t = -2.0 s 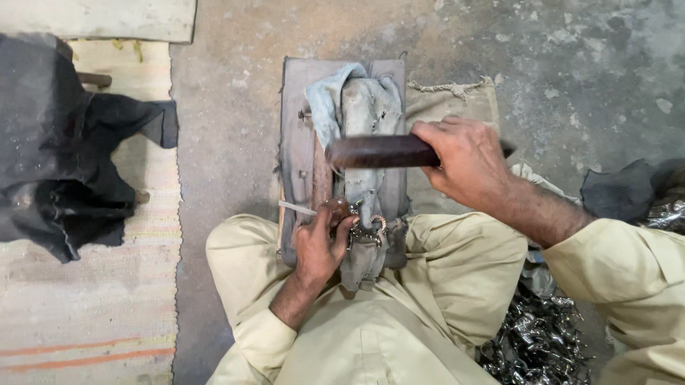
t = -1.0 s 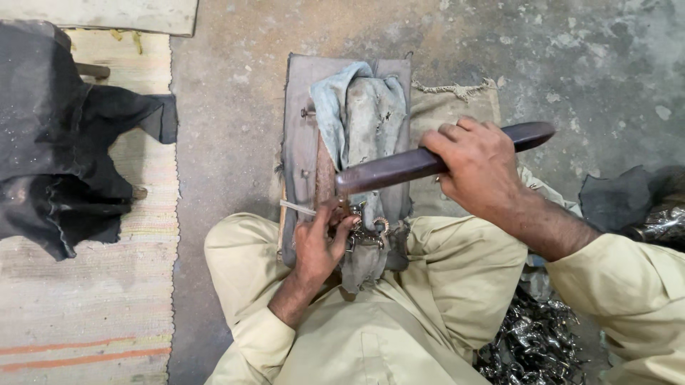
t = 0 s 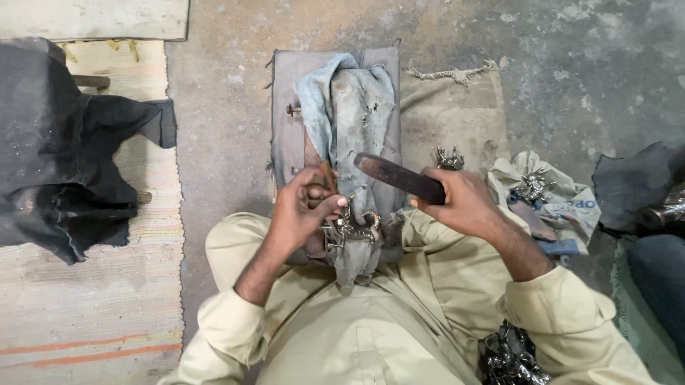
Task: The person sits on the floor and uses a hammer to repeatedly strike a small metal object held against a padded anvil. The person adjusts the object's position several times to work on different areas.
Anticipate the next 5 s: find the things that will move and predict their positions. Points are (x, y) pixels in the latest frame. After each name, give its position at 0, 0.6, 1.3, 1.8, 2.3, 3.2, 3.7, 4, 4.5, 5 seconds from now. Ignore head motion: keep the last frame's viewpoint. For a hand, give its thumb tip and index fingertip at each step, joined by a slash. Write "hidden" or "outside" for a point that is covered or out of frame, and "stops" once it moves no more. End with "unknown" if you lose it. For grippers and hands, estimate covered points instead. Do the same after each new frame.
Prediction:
dark wooden mallet stick: (420, 186) (426, 214) (430, 215) (432, 212) (433, 215) (436, 227) (429, 236) (422, 223) (440, 188) (443, 192)
small orange-brown chisel: (331, 182) (367, 204) (365, 205) (368, 205) (370, 207) (370, 218) (356, 192) (360, 203) stops
left hand: (343, 197)/(335, 176) (360, 217)/(368, 197) (359, 218)/(367, 196) (360, 219)/(372, 196) (358, 222)/(372, 202) (358, 228)/(374, 211) (355, 211)/(354, 186) (358, 219)/(358, 195) stops
right hand: (416, 205)/(422, 193) (415, 228)/(425, 221) (432, 222)/(440, 205) (427, 223)/(439, 213) (428, 231)/(438, 217) (435, 239)/(442, 223) (423, 253)/(430, 236) (412, 234)/(423, 225) (435, 202)/(441, 183) (439, 210)/(441, 188)

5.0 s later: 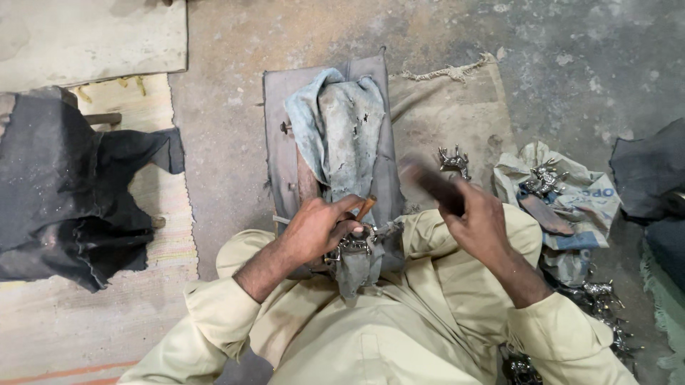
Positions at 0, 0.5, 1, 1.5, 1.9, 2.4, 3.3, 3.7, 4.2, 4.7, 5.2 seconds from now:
dark wooden mallet stick: (445, 192) (448, 207) (448, 194) (450, 210) (440, 242) (454, 241) (464, 243) (455, 255) (469, 248) stops
small orange-brown chisel: (364, 210) (364, 212) (363, 209) (364, 208) (369, 216) (379, 225) (384, 229) stops
left hand: (362, 225)/(360, 205) (361, 228)/(365, 204) (362, 227)/(360, 202) (361, 225)/(360, 199) (363, 234)/(370, 206) (369, 241)/(381, 220) (370, 245)/(387, 223) (370, 247)/(387, 226) (370, 246)/(391, 225) (371, 248)/(391, 228) (374, 245)/(385, 224)
right hand: (443, 211)/(442, 189) (448, 215)/(452, 197) (445, 203)/(452, 179) (455, 223)/(444, 197) (422, 258)/(423, 240) (432, 259)/(444, 239) (451, 257)/(464, 240) (450, 261)/(462, 241) (453, 261)/(466, 245) (454, 271)/(462, 247) (456, 262)/(463, 238)

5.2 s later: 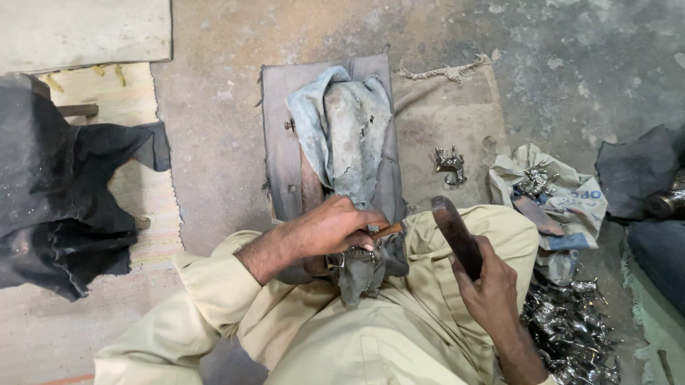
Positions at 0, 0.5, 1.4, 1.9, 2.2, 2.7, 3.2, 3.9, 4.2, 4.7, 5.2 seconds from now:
dark wooden mallet stick: (464, 248) (444, 250) (436, 210) (433, 195) (437, 207) (442, 200) (442, 203) (428, 217) (417, 228) (391, 188) (391, 148)
small orange-brown chisel: (385, 232) (382, 230) (363, 218) (364, 216) (364, 217) (367, 221) (363, 217) (302, 205) (315, 217) (314, 234) (312, 225)
left hand: (373, 248)/(385, 226) (370, 245)/(380, 225) (363, 237)/(359, 212) (361, 235)/(359, 211) (362, 235)/(361, 212) (362, 238)/(365, 214) (362, 236)/(361, 211) (314, 221)/(304, 205) (333, 230)/(319, 216) (334, 232)/(312, 225) (331, 228)/(309, 224)
right hand: (453, 263)/(459, 239) (443, 264)/(447, 239) (433, 218)/(435, 198) (437, 212)/(442, 195) (435, 215)/(438, 196) (443, 219)/(453, 204) (442, 212)/(446, 193) (419, 241)/(419, 217) (408, 249)/(407, 234) (394, 203)/(393, 181) (386, 160)/(364, 148)

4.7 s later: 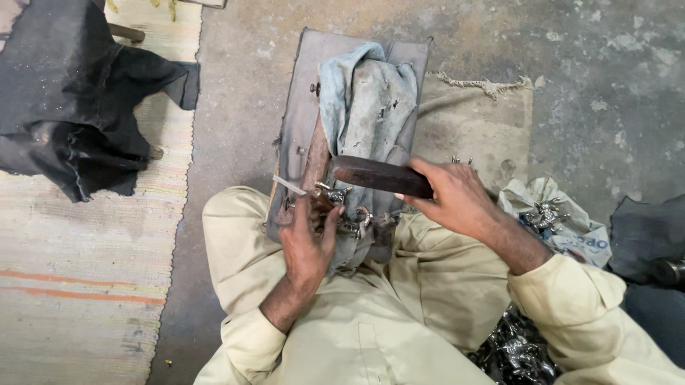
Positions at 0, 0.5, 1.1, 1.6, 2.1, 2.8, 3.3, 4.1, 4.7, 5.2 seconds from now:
dark wooden mallet stick: (405, 181) (415, 140) (420, 136) (375, 115) (369, 107) (410, 131) (420, 145) (444, 173) (445, 189) (466, 183)
small orange-brown chisel: (319, 205) (318, 197) (318, 197) (318, 200) (321, 201) (321, 198) (320, 196) (364, 197) (365, 200) (367, 206)
left hand: (338, 209)/(319, 197) (336, 205)/(316, 195) (337, 206)/(317, 197) (337, 206)/(315, 196) (341, 207)/(319, 200) (344, 208)/(321, 197) (342, 208)/(322, 199) (360, 216)/(365, 189) (359, 218)/(364, 190) (361, 224)/(367, 198)
right hand: (404, 196)/(408, 175) (407, 150)/(389, 132) (401, 145)/(383, 130) (400, 138)/(381, 119) (400, 137)/(380, 124) (402, 137)/(383, 127) (419, 152)/(394, 137) (433, 195)/(446, 182) (449, 202)/(456, 184) (452, 208)/(461, 190)

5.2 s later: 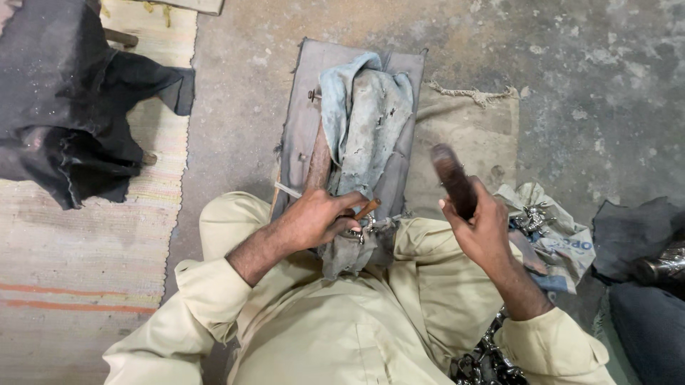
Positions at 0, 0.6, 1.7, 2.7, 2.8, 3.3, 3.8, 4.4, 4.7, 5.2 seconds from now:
dark wooden mallet stick: (458, 188) (442, 214) (464, 200) (469, 203) (440, 219) (461, 214) (434, 230) (435, 225) (442, 211) (472, 207)
left hand: (359, 228)/(365, 202) (359, 227)/(366, 201) (360, 230)/(368, 206) (362, 231)/(374, 206) (361, 232)/(374, 209) (360, 233)/(379, 211) (358, 222)/(370, 196) (360, 229)/(370, 202) (360, 231)/(372, 202) (362, 233)/(374, 206)
right hand: (445, 212)/(454, 195) (442, 219)/(448, 204) (447, 218)/(458, 209) (439, 228)/(446, 213) (438, 227)/(447, 211) (440, 230)/(449, 222) (434, 248)/(440, 232) (431, 228)/(438, 214) (433, 222)/(442, 212) (436, 222)/(447, 213)

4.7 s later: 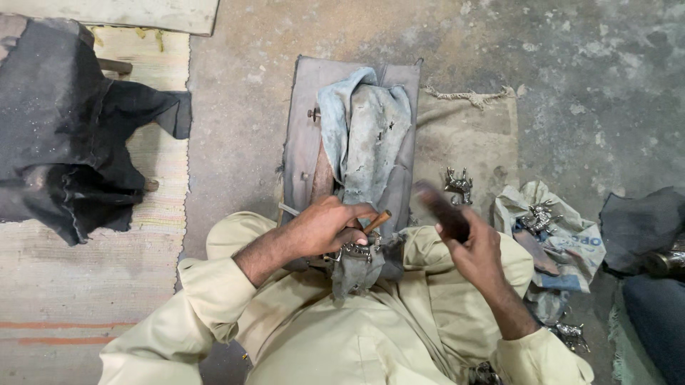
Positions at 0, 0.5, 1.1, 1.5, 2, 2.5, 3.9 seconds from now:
dark wooden mallet stick: (447, 216) (477, 211) (447, 225) (435, 239) (438, 232) (470, 226) (446, 260)
small orange-brown chisel: (375, 224) (377, 225) (376, 226) (376, 227) (381, 228) (383, 229) (381, 204)
left hand: (367, 244)/(377, 214) (369, 246)/(379, 217) (364, 244)/(379, 218) (367, 244)/(382, 217) (370, 247)/(383, 224) (368, 246)/(388, 221) (374, 228)/(385, 200)
right hand: (439, 228)/(447, 217) (442, 228)/(453, 218) (444, 240)/(452, 228) (441, 260)/(444, 237) (438, 245)/(449, 236) (438, 245)/(450, 234) (431, 282)/(442, 266)

